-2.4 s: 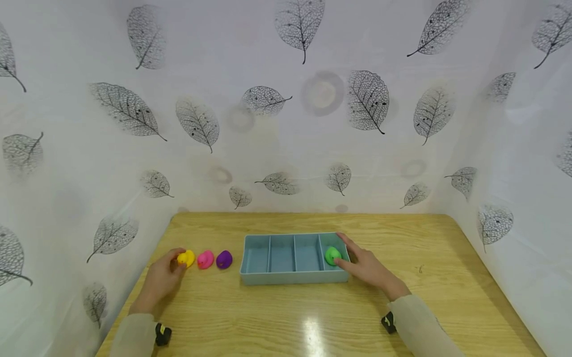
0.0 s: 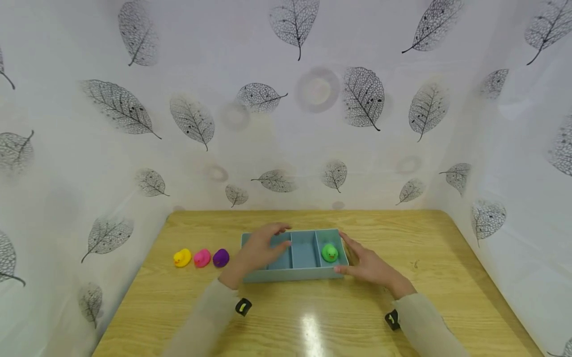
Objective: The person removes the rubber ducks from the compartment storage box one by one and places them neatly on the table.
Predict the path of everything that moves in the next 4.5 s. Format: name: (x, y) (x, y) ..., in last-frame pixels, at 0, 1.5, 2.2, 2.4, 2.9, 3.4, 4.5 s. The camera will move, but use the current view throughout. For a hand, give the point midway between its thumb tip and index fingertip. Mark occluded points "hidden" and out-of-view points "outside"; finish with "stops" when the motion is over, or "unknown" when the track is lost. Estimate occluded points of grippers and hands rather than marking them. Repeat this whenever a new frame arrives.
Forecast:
left hand: (291, 236) (330, 248) (333, 249) (334, 250) (335, 253) (334, 252) (335, 248)

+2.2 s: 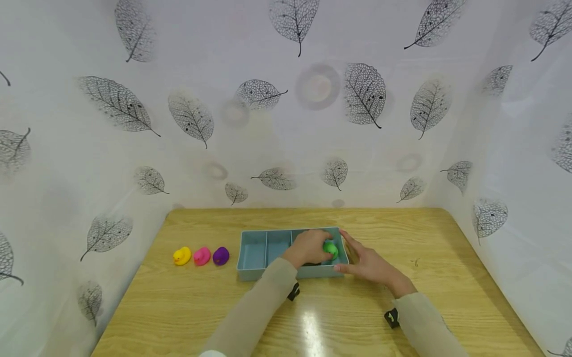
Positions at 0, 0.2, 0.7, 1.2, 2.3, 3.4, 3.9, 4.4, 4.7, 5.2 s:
green rubber duck: (331, 251) (331, 251) (331, 249) (331, 249) (330, 242) (315, 231) (297, 232) (270, 227) (251, 226) (225, 228)
left hand: (334, 248) (334, 248) (335, 252) (335, 251) (336, 246) (320, 233) (298, 233) (271, 228) (250, 228) (223, 229)

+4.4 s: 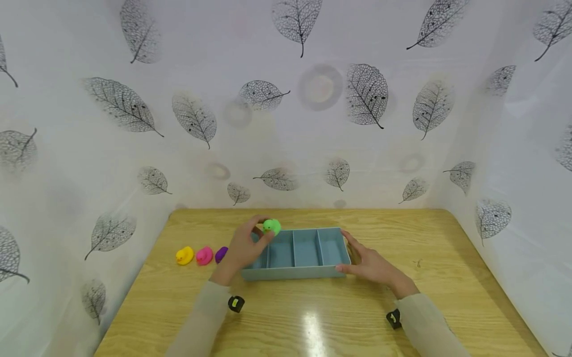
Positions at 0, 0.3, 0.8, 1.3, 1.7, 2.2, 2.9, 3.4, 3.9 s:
green rubber duck: (272, 227) (253, 226) (228, 228) (206, 231) (191, 235) (176, 241) (165, 249) (167, 252) (168, 253)
left hand: (273, 228) (252, 227) (226, 229) (204, 232) (189, 237) (173, 242) (161, 250) (163, 252) (164, 254)

